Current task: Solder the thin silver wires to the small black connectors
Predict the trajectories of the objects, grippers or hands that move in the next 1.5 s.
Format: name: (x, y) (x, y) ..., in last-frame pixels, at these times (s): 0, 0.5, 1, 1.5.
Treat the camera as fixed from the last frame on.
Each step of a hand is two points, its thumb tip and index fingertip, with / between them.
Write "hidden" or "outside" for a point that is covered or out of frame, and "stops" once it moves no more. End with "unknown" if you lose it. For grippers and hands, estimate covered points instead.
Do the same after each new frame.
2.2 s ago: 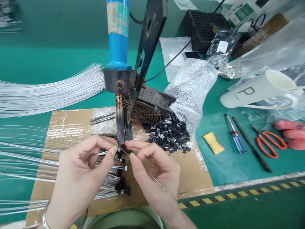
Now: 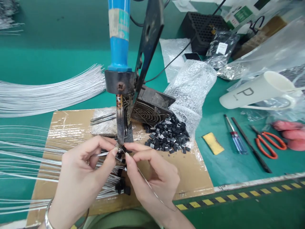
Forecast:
thin solder wire: (147, 183) (147, 183) (146, 182) (165, 171)
left hand: (118, 150)/(117, 154) (117, 152)/(116, 155) (117, 152)/(117, 156) (113, 152)/(112, 158)
right hand: (128, 159)/(128, 166) (128, 158)/(129, 164) (128, 158)/(127, 164) (150, 149)/(151, 150)

